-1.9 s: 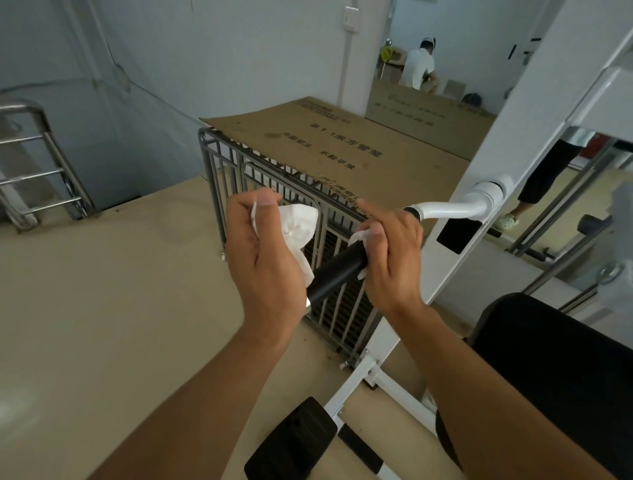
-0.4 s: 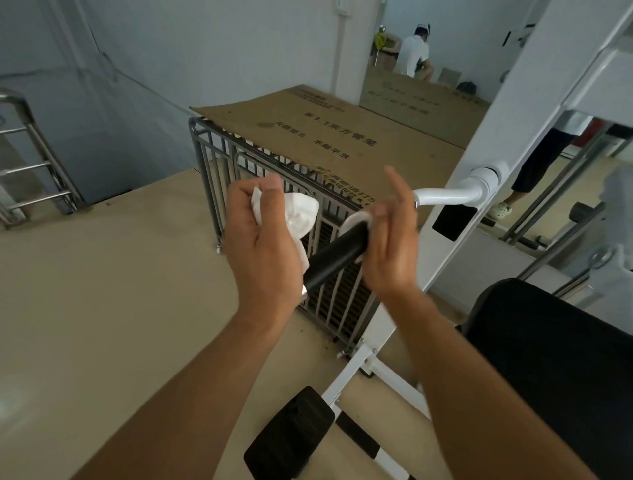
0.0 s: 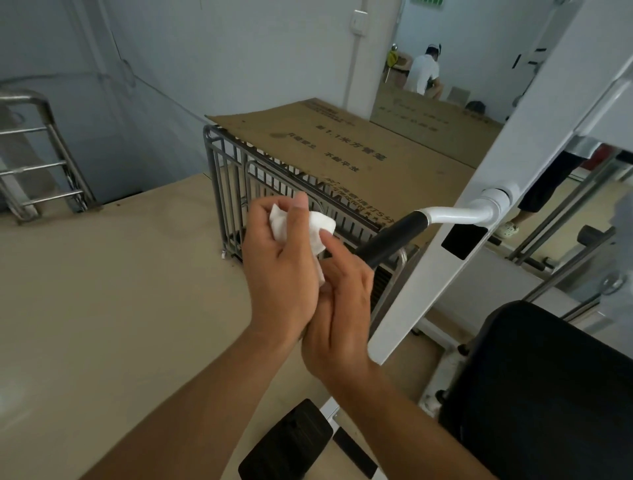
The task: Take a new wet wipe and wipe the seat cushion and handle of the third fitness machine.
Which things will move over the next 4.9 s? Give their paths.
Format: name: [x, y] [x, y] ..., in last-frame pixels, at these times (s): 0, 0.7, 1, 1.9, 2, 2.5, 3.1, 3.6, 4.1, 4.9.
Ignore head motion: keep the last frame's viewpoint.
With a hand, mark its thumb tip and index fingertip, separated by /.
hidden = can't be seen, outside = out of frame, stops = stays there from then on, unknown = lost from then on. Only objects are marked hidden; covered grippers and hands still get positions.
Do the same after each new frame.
crumpled white wet wipe: [307, 229] [307, 231] [308, 233] [452, 384] [481, 424] [602, 462] outside outside outside outside
white wet wipe sheet: [373, 232] [384, 223] [388, 219] [595, 425] [546, 479] outside outside [564, 342] [492, 440] outside
left hand: [298, 196]/[299, 206] [314, 196]/[305, 206] [325, 200]/[307, 208] [494, 377]/[475, 359] [521, 422]/[503, 402] outside/[626, 437] outside outside/[550, 477] outside outside
right hand: [315, 279]/[315, 241] [326, 272]/[321, 237] [414, 215]/[410, 187] outside outside/[597, 450] [568, 462]/[596, 412] outside [547, 358]/[543, 319] outside/[469, 414] outside

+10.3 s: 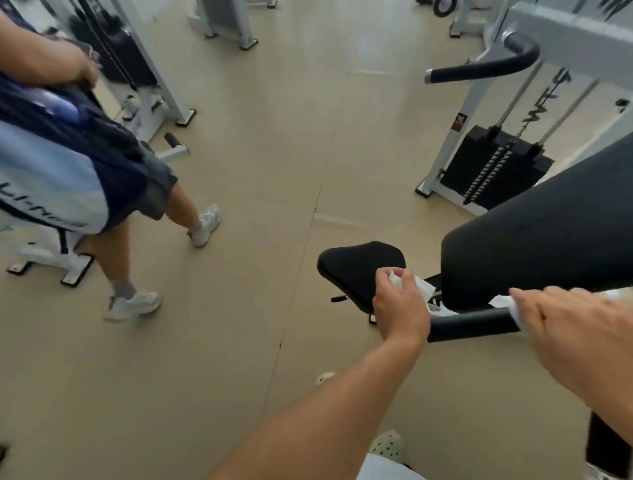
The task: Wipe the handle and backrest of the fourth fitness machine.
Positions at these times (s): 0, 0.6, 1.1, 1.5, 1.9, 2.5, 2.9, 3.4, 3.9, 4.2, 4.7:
crumpled white wet wipe: [413, 288] [422, 281] [407, 284] [492, 278] [494, 281] [461, 272] [378, 278] [386, 305] [358, 298] [317, 245] [302, 139]
white wet wipe sheet: [508, 305] [547, 324] [536, 309] [572, 370] [601, 315] [594, 338] [491, 320] [568, 349] [483, 312] [367, 305] [339, 144]
left hand: [404, 264]/[408, 274] [421, 261]/[419, 266] [393, 258]/[401, 269] [501, 252]/[496, 264] [503, 251]/[493, 266] [463, 243]/[462, 253] [373, 251]/[373, 268] [384, 281]/[382, 291] [356, 276]/[354, 285] [313, 227]/[314, 236] [317, 119]/[317, 135]
right hand: [528, 307]/[533, 315] [549, 303]/[566, 314] [468, 304]/[480, 327] [624, 335]/[585, 347] [578, 317]/outside [562, 336]/outside [419, 315]/[433, 336] [591, 289]/[580, 329] [395, 323]/[426, 335] [361, 264]/[353, 276] [338, 137]/[340, 135]

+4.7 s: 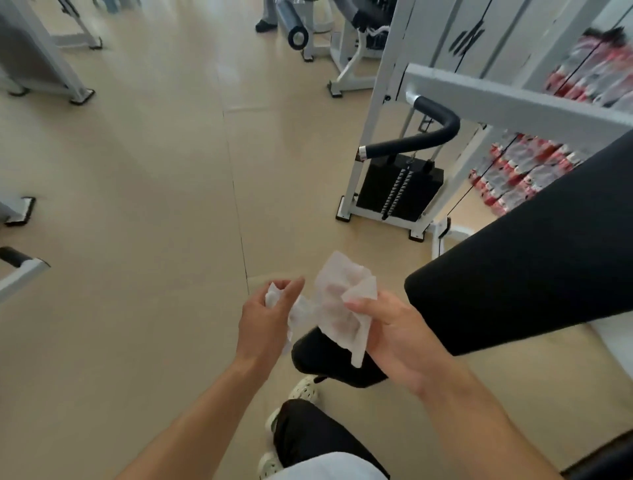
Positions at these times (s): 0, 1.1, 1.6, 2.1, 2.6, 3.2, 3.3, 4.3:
crumpled white wet wipe: [289, 307] [297, 128] [335, 123] [387, 73] [445, 60] [454, 62] [452, 64] [456, 106]
white wet wipe sheet: [344, 302] [390, 138] [447, 128] [419, 106] [453, 120] [443, 144] [436, 147] [399, 144]
left hand: [303, 278]/[303, 289] [313, 126]/[306, 131] [351, 124]/[344, 127] [402, 67]/[396, 74] [461, 55]/[456, 61] [466, 59]/[460, 66] [463, 64]/[457, 69] [461, 106]/[456, 112]
right hand: [346, 300]/[333, 281] [384, 132]/[397, 133] [431, 126]/[466, 132] [415, 105]/[429, 106] [446, 111]/[451, 130] [468, 135]/[444, 149] [455, 139]/[437, 151] [391, 144]/[419, 144]

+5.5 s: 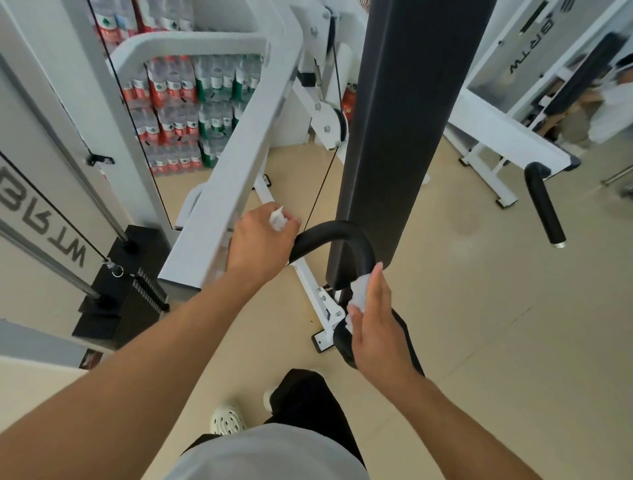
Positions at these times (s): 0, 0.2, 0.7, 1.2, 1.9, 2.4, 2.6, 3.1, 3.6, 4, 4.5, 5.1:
crumpled white wet wipe: [279, 220] [261, 232] [195, 229] [204, 240] [312, 206] [313, 219] [315, 221] [391, 203] [432, 198] [426, 181] [414, 163] [407, 35]
white wet wipe sheet: [358, 295] [329, 232] [302, 245] [325, 286] [358, 346] [366, 297] [369, 354] [424, 286] [446, 210] [451, 197] [427, 189] [482, 3]
left hand: [292, 216]/[287, 227] [282, 212]/[281, 222] [216, 203]/[217, 216] [227, 216]/[228, 226] [328, 201]/[324, 206] [324, 212]/[320, 217] [329, 213]/[324, 219] [411, 196]/[408, 199] [459, 186]/[446, 197] [448, 174]/[435, 178] [425, 161]/[429, 164] [429, 25]/[417, 29]
right hand: [349, 301]/[378, 259] [326, 220]/[321, 201] [301, 227]/[301, 234] [260, 259]/[265, 251] [364, 317]/[350, 339] [347, 305]/[382, 271] [351, 358]/[374, 327] [428, 265]/[417, 258] [453, 190]/[437, 193] [449, 178]/[437, 170] [432, 182]/[425, 180] [464, 33]/[477, 1]

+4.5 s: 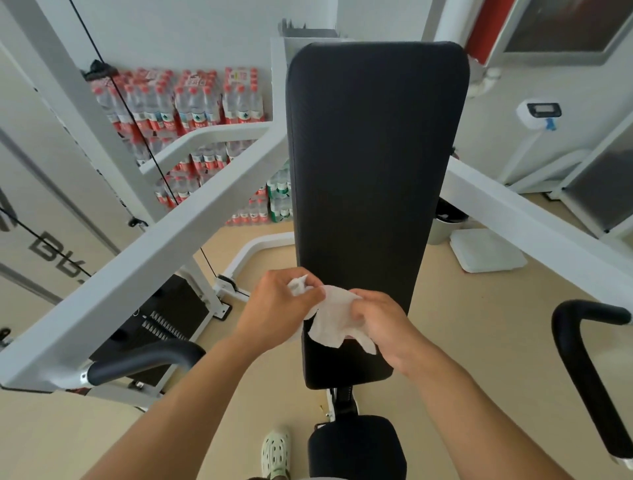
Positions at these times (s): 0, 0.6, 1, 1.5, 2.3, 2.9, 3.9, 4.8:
crumpled white wet wipe: [300, 288] [291, 149] [296, 23] [292, 33] stops
white wet wipe sheet: [336, 318] [407, 106] [357, 95] [410, 80] [395, 72] [425, 79] [377, 62] [389, 65]
left hand: [320, 286]/[323, 292] [318, 138]/[310, 141] [308, 5]/[307, 23] [297, 6]/[297, 24] [288, 9]/[291, 23] [288, 10]/[289, 24] [285, 12]/[285, 30] [283, 14]/[285, 27]
right hand: [347, 310]/[334, 306] [382, 140]/[405, 103] [344, 110]/[355, 72] [392, 80]/[434, 52] [373, 48]/[397, 14] [403, 79]/[438, 53] [348, 72]/[371, 24] [360, 65]/[391, 28]

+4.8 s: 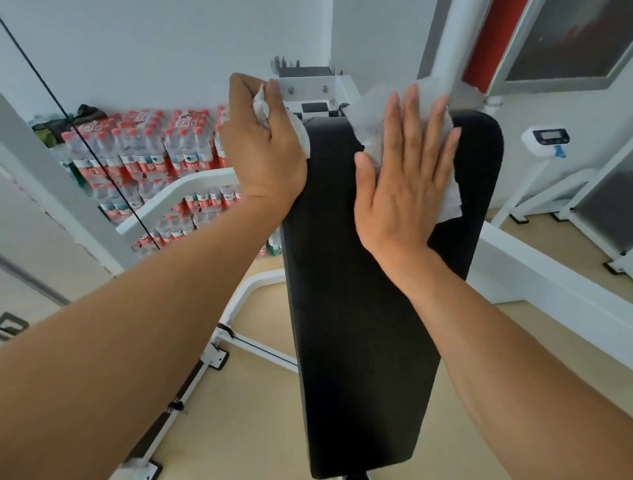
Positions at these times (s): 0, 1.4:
crumpled white wet wipe: [274, 114] [230, 299]
white wet wipe sheet: [404, 144] [290, 159]
left hand: [266, 89]/[270, 104] [220, 272]/[232, 280]
right hand: [367, 146]/[404, 99] [272, 206]/[267, 174]

